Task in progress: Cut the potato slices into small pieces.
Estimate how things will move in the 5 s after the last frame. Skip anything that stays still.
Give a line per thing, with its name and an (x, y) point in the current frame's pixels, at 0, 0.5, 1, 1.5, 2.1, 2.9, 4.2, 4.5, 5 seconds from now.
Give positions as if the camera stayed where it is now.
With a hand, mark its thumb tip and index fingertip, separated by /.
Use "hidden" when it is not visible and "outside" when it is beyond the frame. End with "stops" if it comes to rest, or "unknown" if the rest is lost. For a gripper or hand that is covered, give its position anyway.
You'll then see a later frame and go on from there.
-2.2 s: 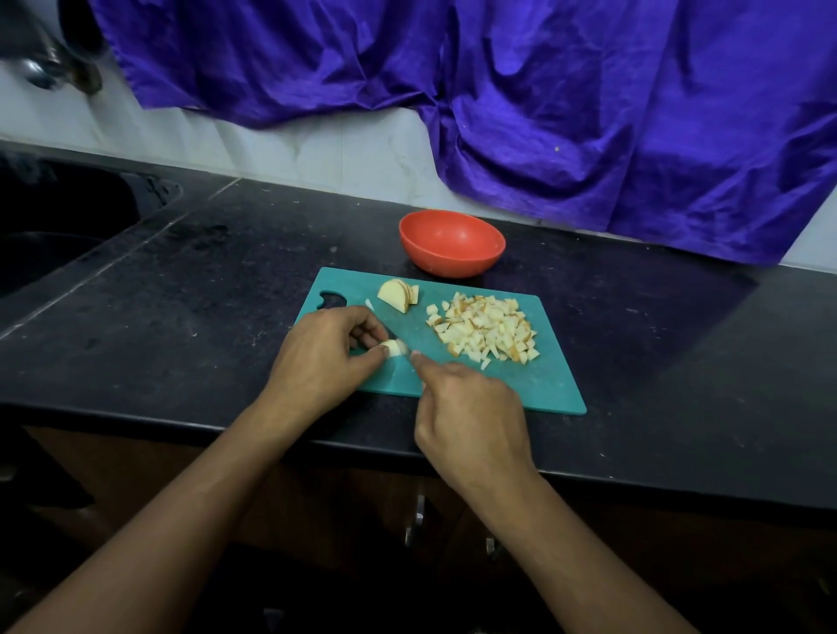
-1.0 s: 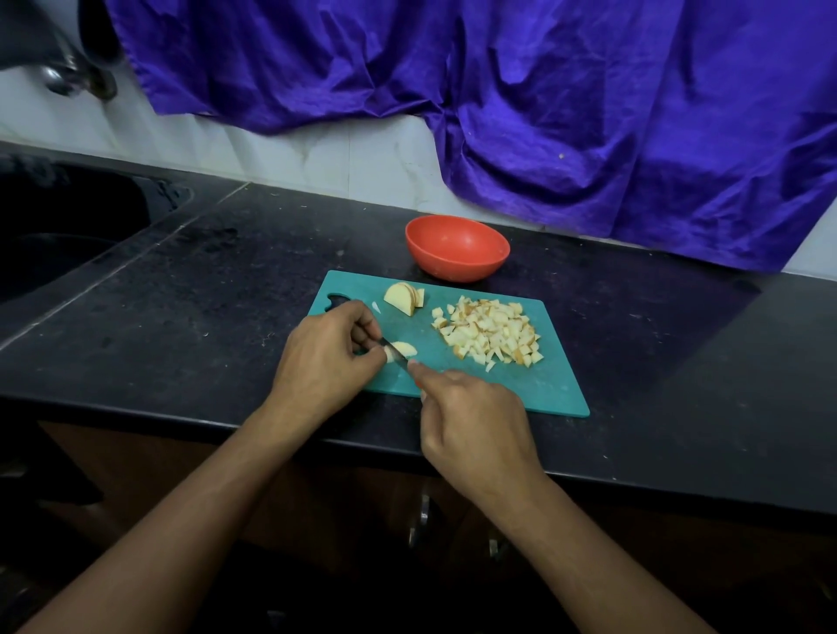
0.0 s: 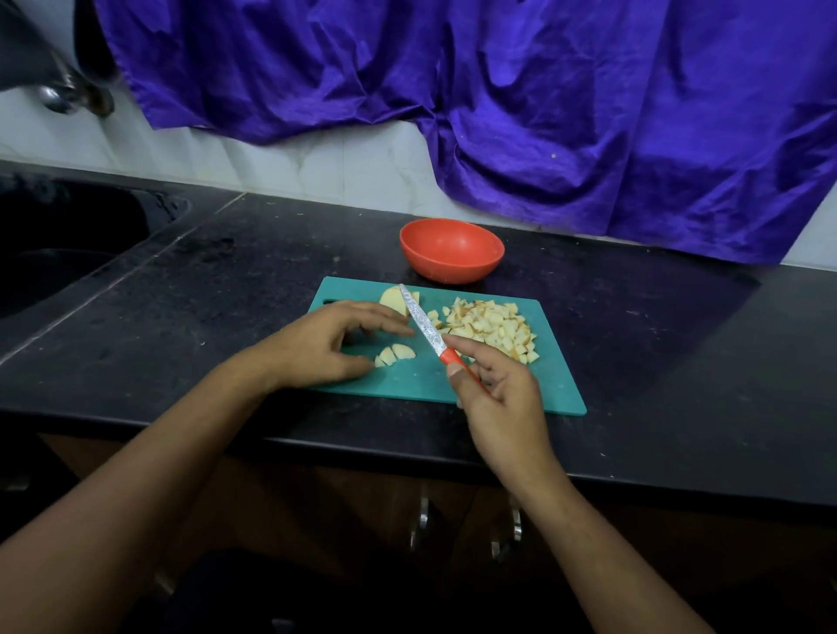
small knife with orange handle: (439, 345) (438, 347) (440, 347) (424, 354) (409, 357) (436, 356) (457, 347) stops
pale half-round potato slice: (392, 299) (392, 299) (392, 299) (392, 299) (392, 299) (392, 299) (398, 331) (391, 352) (390, 351)
left hand: (368, 366)/(412, 336) (389, 364)/(398, 349) (409, 361)/(407, 321) (404, 353)/(394, 333) (396, 353)/(390, 343) (352, 323)/(369, 310) (389, 338)/(399, 325) (365, 356)/(394, 354) (397, 362)/(393, 340)
right hand: (451, 364)/(444, 334) (450, 365)/(442, 334) (453, 366)/(445, 335) (435, 372)/(427, 337) (423, 376)/(407, 337) (451, 370)/(438, 340) (470, 363)/(462, 333) stops

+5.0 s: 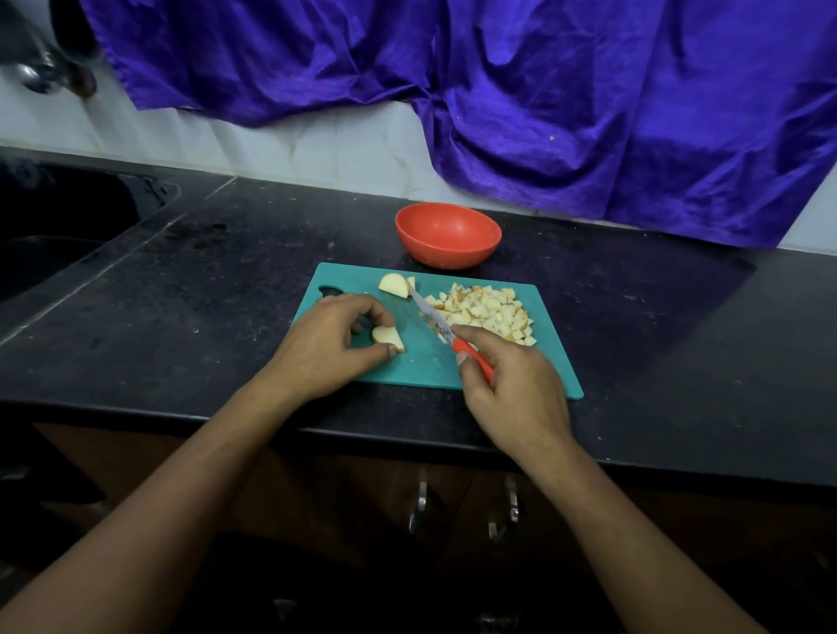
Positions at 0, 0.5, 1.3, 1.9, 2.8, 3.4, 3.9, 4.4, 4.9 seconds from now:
small knife with orange handle: (451, 337) (425, 342) (418, 345) (401, 341) (392, 331) (394, 335) (401, 351) (384, 341) (399, 358)
left hand: (394, 348)/(390, 326) (401, 346)/(389, 324) (385, 339)/(386, 321) (381, 337)/(378, 329) (375, 334)/(374, 330) (375, 333)/(370, 333) (375, 333)/(370, 330) (367, 335)/(367, 333) (367, 335)/(364, 332)
right hand: (463, 350)/(455, 318) (436, 358)/(430, 326) (427, 359)/(420, 323) (418, 366)/(403, 329) (409, 349)/(395, 315) (409, 346)/(392, 319) (417, 371)/(400, 325) (394, 347)/(381, 327) (413, 364)/(398, 338)

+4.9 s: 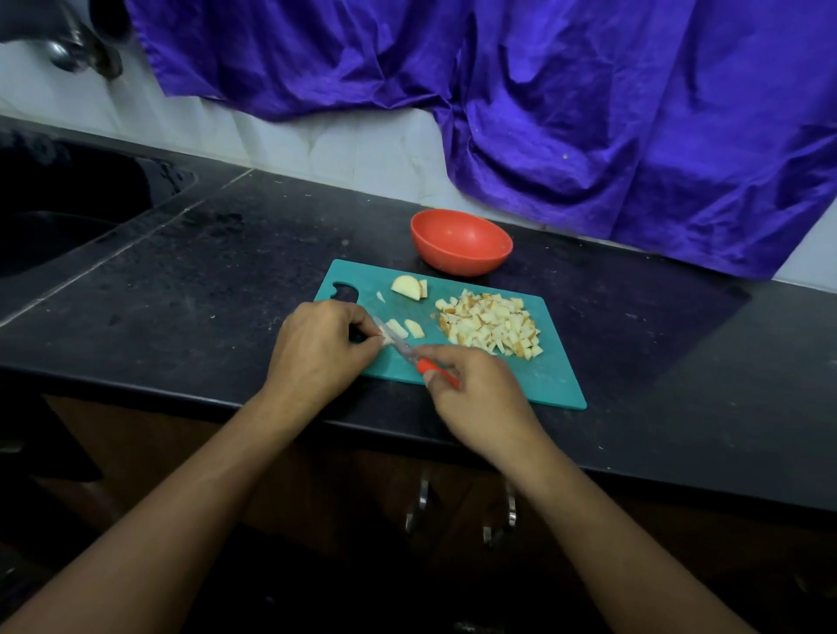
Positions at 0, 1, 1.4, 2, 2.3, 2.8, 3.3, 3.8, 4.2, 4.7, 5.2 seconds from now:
small knife with orange handle: (412, 357) (445, 327) (445, 330) (420, 340) (418, 340) (417, 335) (403, 335) (429, 341) (402, 339) (422, 357) (397, 355)
left hand: (381, 332)/(378, 329) (384, 345)/(408, 315) (410, 339)/(396, 313) (392, 341)/(384, 310) (393, 342)/(389, 319) (394, 339)/(387, 323) (391, 338)/(384, 324) (394, 341)/(382, 321) (387, 340)/(376, 323) (389, 337)/(377, 323) (350, 313)/(359, 295)
right hand: (426, 363)/(412, 337) (458, 336)/(449, 307) (456, 337)/(450, 307) (430, 351)/(420, 331) (427, 350)/(417, 331) (429, 344)/(416, 319) (422, 371)/(400, 314) (439, 350)/(424, 317) (418, 350)/(395, 318) (439, 368)/(419, 325) (417, 369)/(394, 330)

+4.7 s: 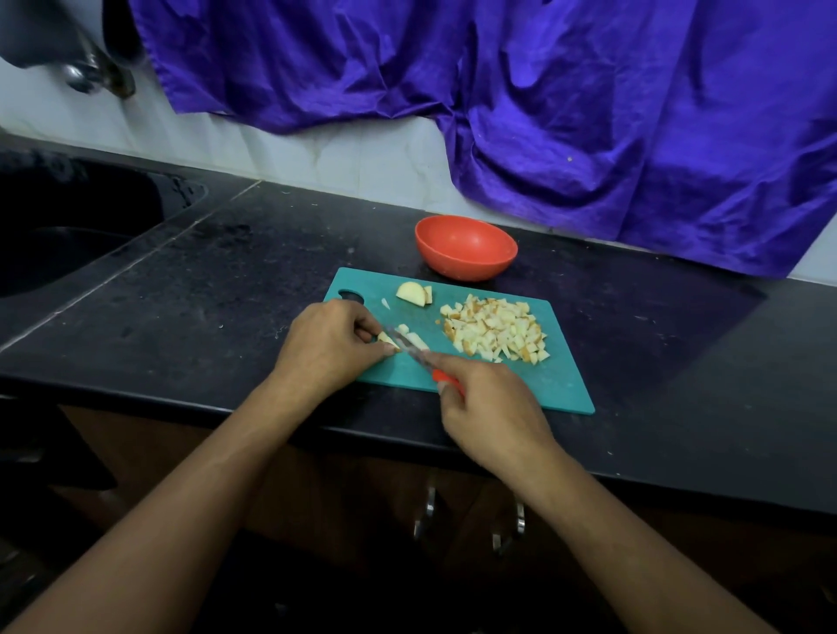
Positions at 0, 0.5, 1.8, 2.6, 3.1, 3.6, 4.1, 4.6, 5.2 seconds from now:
small knife with orange handle: (426, 363) (401, 362) (469, 320) (460, 325) (425, 349) (400, 329) (430, 351) (405, 341) (425, 343)
pale half-round potato slice: (411, 293) (411, 293) (414, 304) (394, 339) stops
left hand: (393, 343)/(381, 330) (355, 320)/(363, 302) (406, 305)/(407, 297) (400, 343)/(398, 326) (397, 348)/(390, 330) stops
right hand: (443, 374)/(423, 331) (421, 375)/(398, 337) (481, 336)/(473, 302) (471, 341)/(462, 306) (436, 357)/(421, 325) (415, 351)/(401, 326) (440, 358)/(424, 328) (416, 351)/(398, 327) (436, 348)/(418, 319)

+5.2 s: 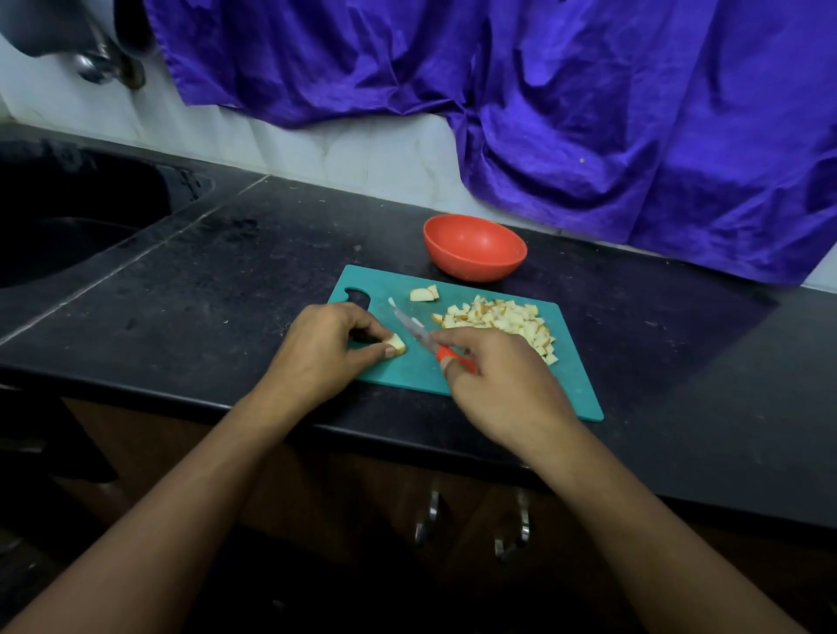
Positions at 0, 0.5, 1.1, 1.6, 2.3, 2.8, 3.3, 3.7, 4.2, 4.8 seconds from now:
small knife with orange handle: (433, 345) (404, 347) (432, 351) (399, 349) (448, 353) (433, 326) (416, 317) (417, 315) (406, 293) (409, 306)
left hand: (399, 349)/(393, 334) (392, 350)/(393, 341) (393, 347)/(389, 341) (387, 347)/(388, 342) (389, 349)/(389, 341) (398, 351)/(405, 310) (400, 356)/(403, 332) (407, 355)/(400, 337) (400, 342)/(394, 320) (407, 356)/(404, 321)
right hand: (444, 350)/(426, 320) (416, 363)/(399, 329) (442, 355)/(423, 326) (409, 363)/(392, 331) (463, 365)/(447, 336) (412, 361)/(432, 351) (422, 347)/(417, 342) (423, 343)/(413, 340) (406, 323)/(403, 314) (415, 332)/(417, 335)

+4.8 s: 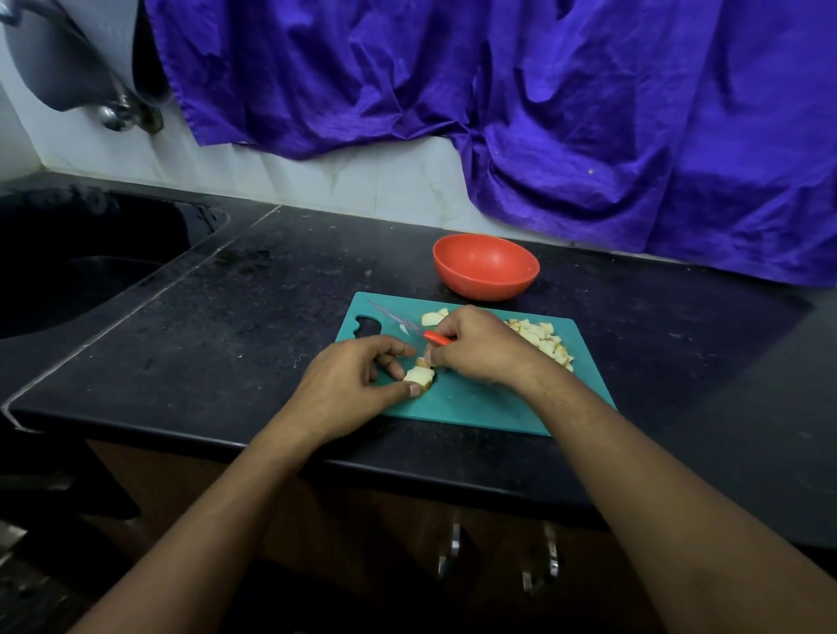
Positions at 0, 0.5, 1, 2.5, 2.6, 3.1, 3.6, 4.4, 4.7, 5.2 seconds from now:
small knife with orange handle: (421, 332) (422, 328) (420, 333) (414, 338) (422, 330) (453, 361) (435, 364) (417, 350) (421, 361) (470, 372)
right hand: (428, 358)/(430, 361) (428, 353)/(427, 351) (425, 354)/(437, 366) (436, 379)/(424, 363) (430, 371)/(428, 359) (457, 371)/(448, 345) (446, 376)/(426, 348) (424, 389)/(420, 327) (432, 402)/(424, 336) (472, 375)/(463, 342)

